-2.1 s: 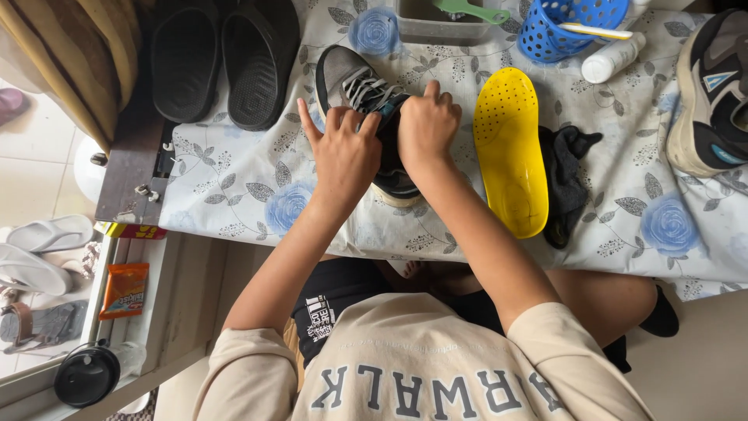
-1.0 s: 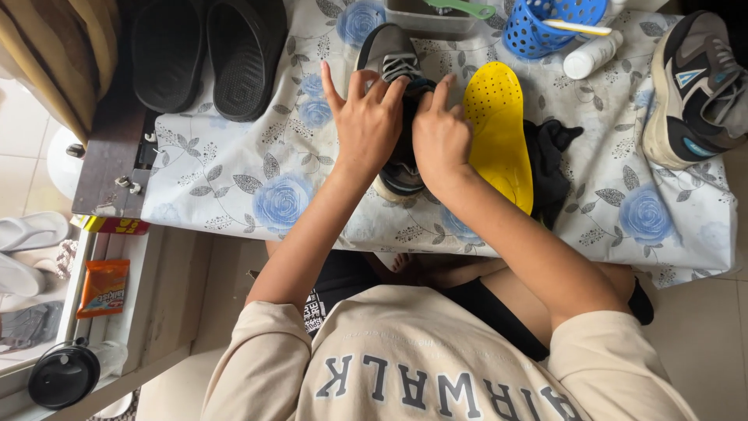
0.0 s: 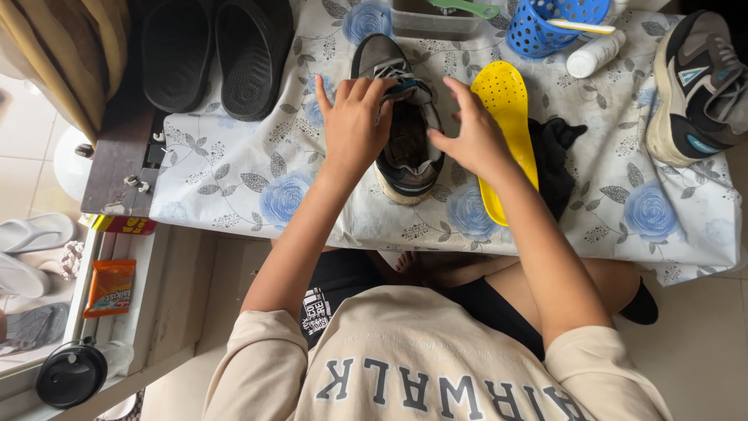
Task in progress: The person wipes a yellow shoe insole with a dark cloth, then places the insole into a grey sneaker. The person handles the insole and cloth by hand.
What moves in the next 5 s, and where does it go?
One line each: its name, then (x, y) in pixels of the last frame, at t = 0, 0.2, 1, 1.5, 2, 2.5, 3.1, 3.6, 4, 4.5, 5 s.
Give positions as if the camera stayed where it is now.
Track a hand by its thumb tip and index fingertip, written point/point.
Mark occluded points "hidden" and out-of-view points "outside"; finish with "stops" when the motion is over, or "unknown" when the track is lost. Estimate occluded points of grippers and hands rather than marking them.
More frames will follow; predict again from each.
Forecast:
grey sneaker: (399, 117) (397, 117) (399, 116) (404, 117) (409, 115) (408, 121) (400, 117) (397, 116) (398, 110) (403, 107) (401, 102)
yellow insole: (508, 138) (508, 138) (508, 138) (508, 138) (508, 138) (496, 150) (510, 224) (452, 177) (473, 204) (443, 177) (413, 191)
left hand: (387, 103)/(391, 84) (396, 107)/(394, 118) (388, 127)/(388, 121) (391, 136)/(382, 118) (388, 89)/(375, 119) (388, 88)/(386, 73) (389, 114)/(401, 87) (384, 122)/(390, 125) (363, 159)/(395, 113) (383, 153)/(395, 142) (380, 132)/(385, 124)
right hand: (430, 134)/(445, 80) (412, 118)/(414, 120) (523, 93)/(518, 95) (418, 107)/(415, 74) (427, 110)/(431, 85) (508, 149)/(528, 146) (508, 179)/(474, 173) (466, 122)/(441, 120) (482, 157)/(456, 149) (455, 137)/(435, 132) (502, 155)/(467, 151)

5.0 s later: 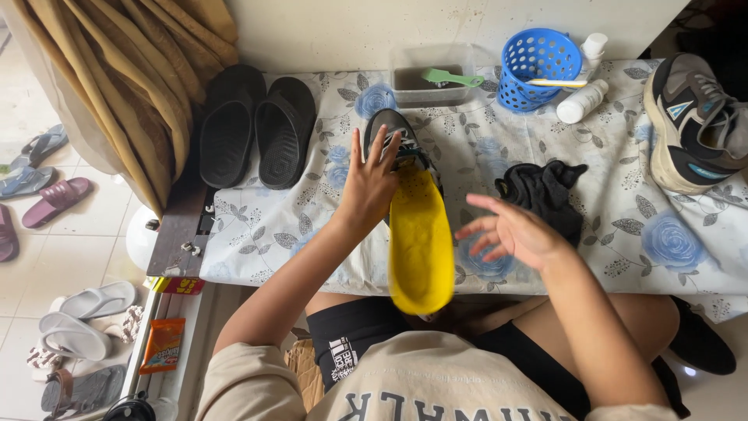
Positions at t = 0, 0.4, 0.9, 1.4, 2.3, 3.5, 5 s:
yellow insole: (420, 237) (426, 233) (421, 222) (418, 235) (418, 216) (411, 240) (395, 196)
left hand: (385, 189)/(389, 183) (379, 194)/(384, 188) (385, 190)/(393, 188) (395, 192)/(397, 195) (407, 182)/(407, 184) (417, 183)/(417, 181) (383, 172)/(392, 169)
right hand: (493, 199)/(465, 199) (454, 258)/(440, 246) (437, 219)/(427, 209) (437, 241)/(427, 229) (427, 203)/(424, 224) (425, 223)/(438, 240) (412, 190)/(412, 194)

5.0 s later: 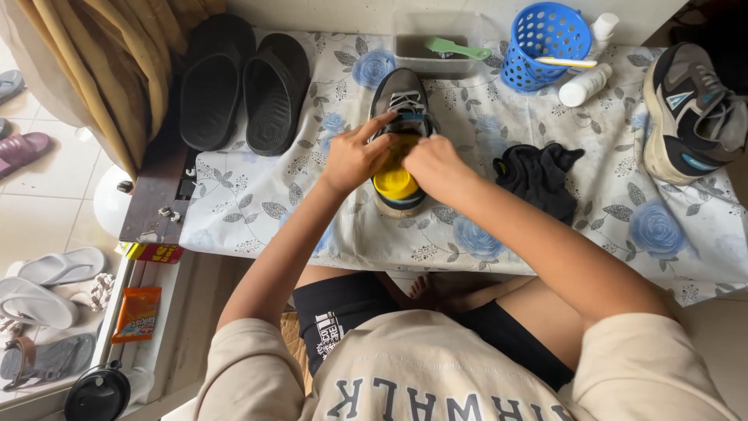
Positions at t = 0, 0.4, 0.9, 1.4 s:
yellow insole: (395, 170) (396, 155) (405, 154) (394, 158)
left hand: (388, 142)/(397, 139) (326, 108)/(340, 99) (384, 146)/(379, 128) (381, 145)/(383, 133)
right hand: (413, 164)/(413, 169) (410, 187)/(387, 160) (401, 201)/(392, 156) (405, 173)/(406, 167)

